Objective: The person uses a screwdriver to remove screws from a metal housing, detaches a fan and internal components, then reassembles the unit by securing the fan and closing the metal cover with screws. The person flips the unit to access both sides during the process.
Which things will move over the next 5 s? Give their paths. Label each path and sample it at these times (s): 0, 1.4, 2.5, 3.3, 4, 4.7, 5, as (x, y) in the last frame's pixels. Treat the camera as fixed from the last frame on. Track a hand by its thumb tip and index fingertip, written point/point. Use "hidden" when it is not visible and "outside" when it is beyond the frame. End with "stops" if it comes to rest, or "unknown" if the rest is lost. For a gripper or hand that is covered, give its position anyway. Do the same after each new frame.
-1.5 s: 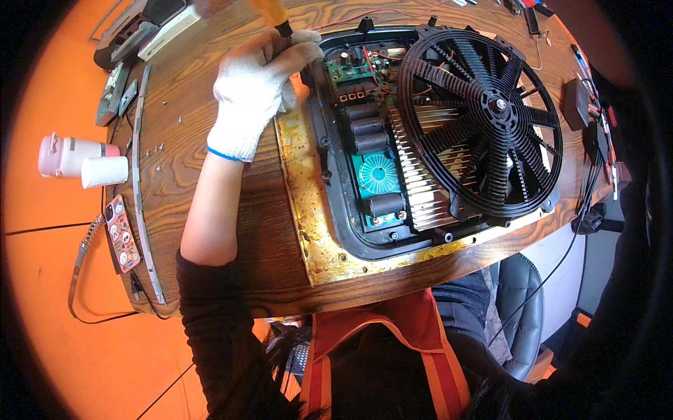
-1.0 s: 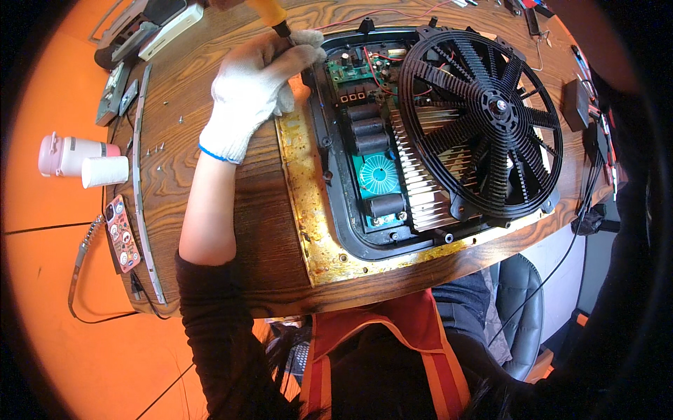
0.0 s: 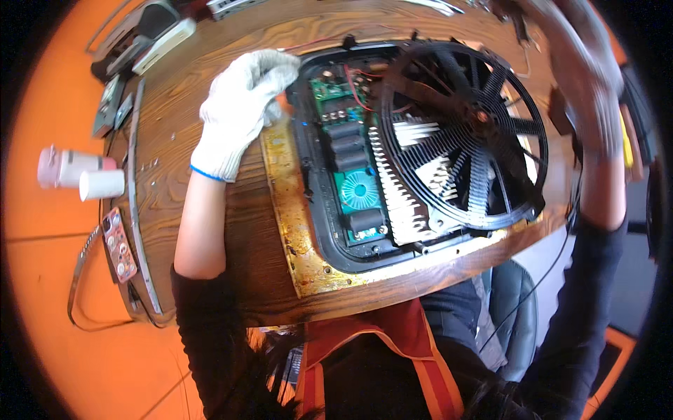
yellow-handled screwdriver: hidden (552, 109) (565, 119) (531, 216) (571, 160) (545, 56) (585, 93)
left hand: (286, 69)/(290, 63) (193, 225)/(171, 207) (224, 242)/(205, 223) (306, 289)/(283, 272) (296, 305)/(277, 281) (245, 298)/(232, 270) (245, 296)/(232, 272)
right hand: outside (569, 146)/(565, 128) (578, 142)/(572, 144) (553, 228)/(589, 203) (590, 210)/(596, 182) (552, 90)/(549, 86) (566, 93)/(556, 75)

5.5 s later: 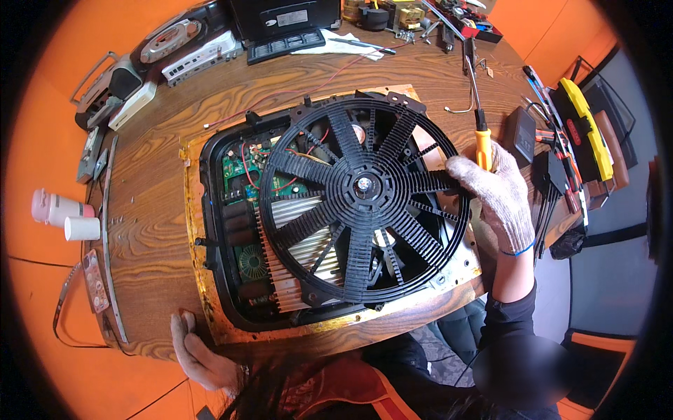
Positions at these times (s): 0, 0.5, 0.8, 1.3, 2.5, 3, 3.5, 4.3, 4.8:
yellow-handled screwdriver: (481, 122) (487, 116) (498, 111) (502, 109) (478, 98) (475, 105) (476, 104) (512, 109) (511, 106)
round black fan with grille: (365, 193) (366, 190) (376, 186) (377, 184) (373, 186) (369, 192) (369, 195) (409, 180) (414, 180)
left hand: (186, 339)/(177, 319) (187, 339)/(178, 318) (188, 338)/(178, 318) (187, 338)/(178, 318) (187, 337)/(179, 318) (185, 338)/(176, 319) (186, 339)/(177, 319) (169, 190)/(169, 177) (226, 253)/(217, 228)
right hand: (451, 160)/(456, 160) (460, 153)/(460, 144) (471, 139)/(472, 136) (471, 142)/(467, 131) (456, 126)/(449, 121) (454, 135)/(448, 130) (455, 138)/(449, 128) (491, 139)/(486, 126) (496, 136)/(484, 129)

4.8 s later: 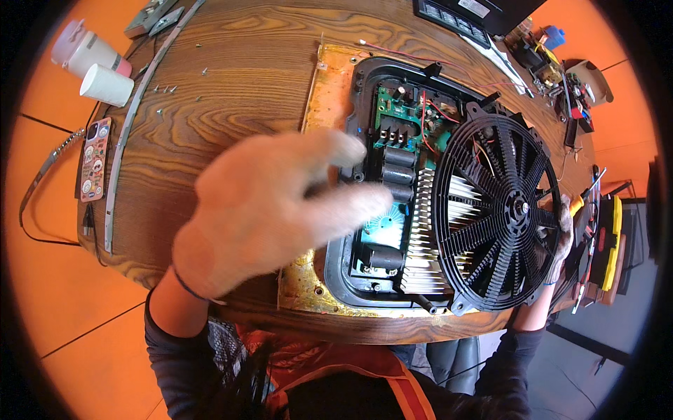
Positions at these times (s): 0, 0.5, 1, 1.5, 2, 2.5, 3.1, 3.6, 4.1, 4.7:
yellow-handled screwdriver: (583, 196) (583, 196) (590, 190) (606, 166) (604, 165) (597, 175) (615, 246) (552, 288) (540, 254) (507, 304)
round black fan with grille: (505, 210) (506, 210) (543, 190) (565, 190) (569, 188) (552, 179) (511, 214) (511, 214) (477, 193) (486, 221)
metal housing with circuit board: (421, 194) (421, 194) (421, 194) (421, 194) (421, 194) (421, 194) (421, 194) (421, 194) (423, 211) (419, 245)
left hand: (356, 203)/(338, 163) (376, 190)/(363, 175) (293, 97)/(297, 81) (313, 139)/(316, 124) (313, 165)/(314, 136) (290, 135)/(296, 108) (265, 85)/(290, 93) (224, 231)/(238, 186) (216, 167)/(229, 167) (245, 219)/(264, 201)
right hand: (561, 209)/(554, 198) (562, 225)/(558, 202) (572, 208)/(560, 193) (585, 205)/(578, 191) (584, 203)/(580, 189) (581, 195)/(577, 180) (591, 243)/(585, 236) (536, 278)/(537, 270) (517, 264)/(511, 263) (484, 306)/(507, 277)

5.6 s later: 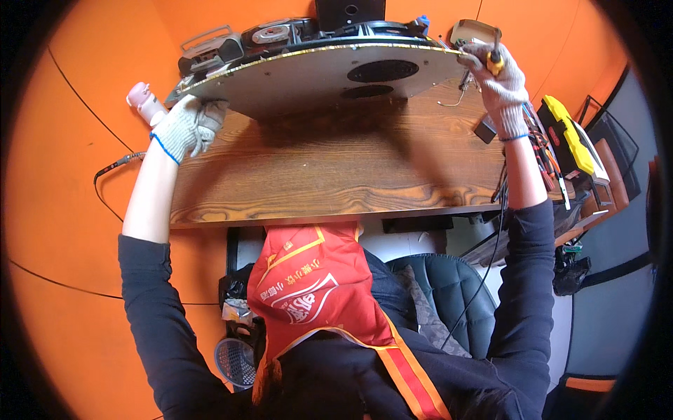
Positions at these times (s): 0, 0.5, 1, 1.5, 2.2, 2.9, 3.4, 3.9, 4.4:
yellow-handled screwdriver: (495, 57) (483, 27) (479, 17) (487, 21) (484, 26) (483, 28) (483, 30) (472, 219) (455, 240)
round black fan with grille: (352, 29) (347, 16) (348, 12) (355, 14) (352, 17) (350, 17) (348, 18) (373, 121) (374, 141)
metal housing with circuit board: (326, 79) (325, 68) (323, 65) (319, 66) (324, 67) (325, 68) (324, 68) (342, 163) (342, 177)
left hand: (203, 83)/(215, 89) (204, 74)/(215, 85) (202, 74)/(215, 89) (214, 108)/(200, 96) (207, 80)/(204, 68) (202, 84)/(202, 74) (203, 86)/(203, 75) (231, 211)/(227, 191) (236, 235)/(242, 208)
right hand: (464, 57)/(468, 49) (457, 38)/(469, 35) (454, 29)/(461, 26) (456, 32)/(466, 30) (453, 37)/(463, 32) (455, 42)/(462, 36) (457, 44)/(464, 39) (458, 190)/(468, 189) (447, 215)/(455, 215)

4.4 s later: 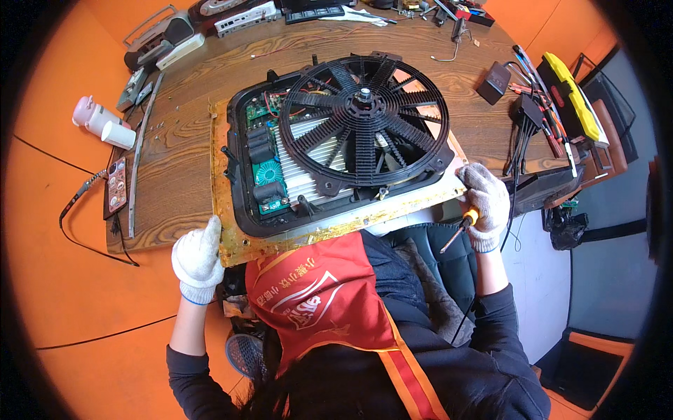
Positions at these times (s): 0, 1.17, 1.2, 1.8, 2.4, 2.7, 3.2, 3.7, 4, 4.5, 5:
yellow-handled screwdriver: (466, 223) (464, 221) (464, 222) (467, 219) (468, 219) (468, 219) (468, 218) (478, 221) (543, 181) (454, 97) (461, 87)
round black fan with grille: (364, 113) (371, 118) (371, 117) (374, 118) (375, 118) (374, 118) (375, 117) (381, 115) (377, 119) (380, 128) (384, 130)
left hand: (216, 245)/(216, 216) (228, 248)/(232, 221) (228, 248)/(232, 221) (232, 246)/(236, 224) (246, 243)/(235, 229) (258, 250)/(235, 231) (252, 244)/(240, 231) (254, 239)/(235, 217) (240, 267)/(210, 239) (209, 278)/(175, 263) (225, 170)/(213, 136)
right hand: (455, 194)/(465, 193) (454, 192)/(462, 193) (454, 193)/(462, 194) (453, 193)/(462, 195) (454, 191)/(463, 194) (452, 193)/(464, 194) (455, 196)/(465, 196) (459, 198)/(469, 198) (522, 157)/(523, 150) (446, 110)/(446, 121) (449, 107)/(449, 108)

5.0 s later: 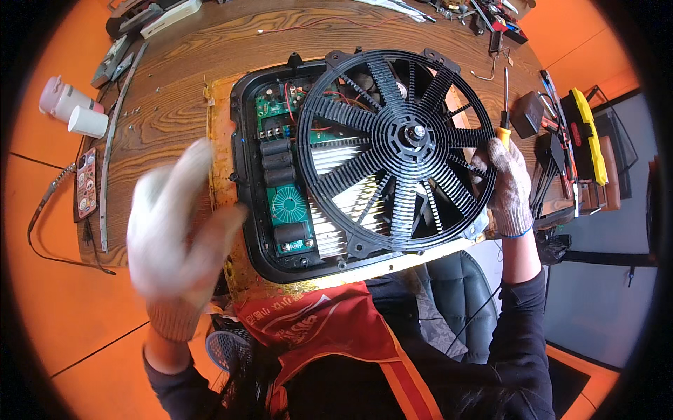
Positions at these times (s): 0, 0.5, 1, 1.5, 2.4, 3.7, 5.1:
yellow-handled screwdriver: (505, 122) (483, 112) (476, 116) (482, 103) (484, 115) hidden (463, 88)
round black fan with grille: (405, 145) (393, 151) (390, 177) (387, 164) (384, 164) (424, 56) (393, 149)
left hand: (218, 202)/(202, 153) (313, 125)/(281, 134) (305, 167)/(273, 187) (301, 152)/(267, 170) (282, 142)/(274, 150) (273, 30)/(294, 38) (299, 160)/(257, 161)
right hand: (489, 141)/(485, 139) (476, 127)/(468, 130) (469, 137)/(461, 126) (467, 122)/(467, 112) (470, 132)/(466, 127) (507, 50)/(484, 52) (459, 106)/(457, 102)

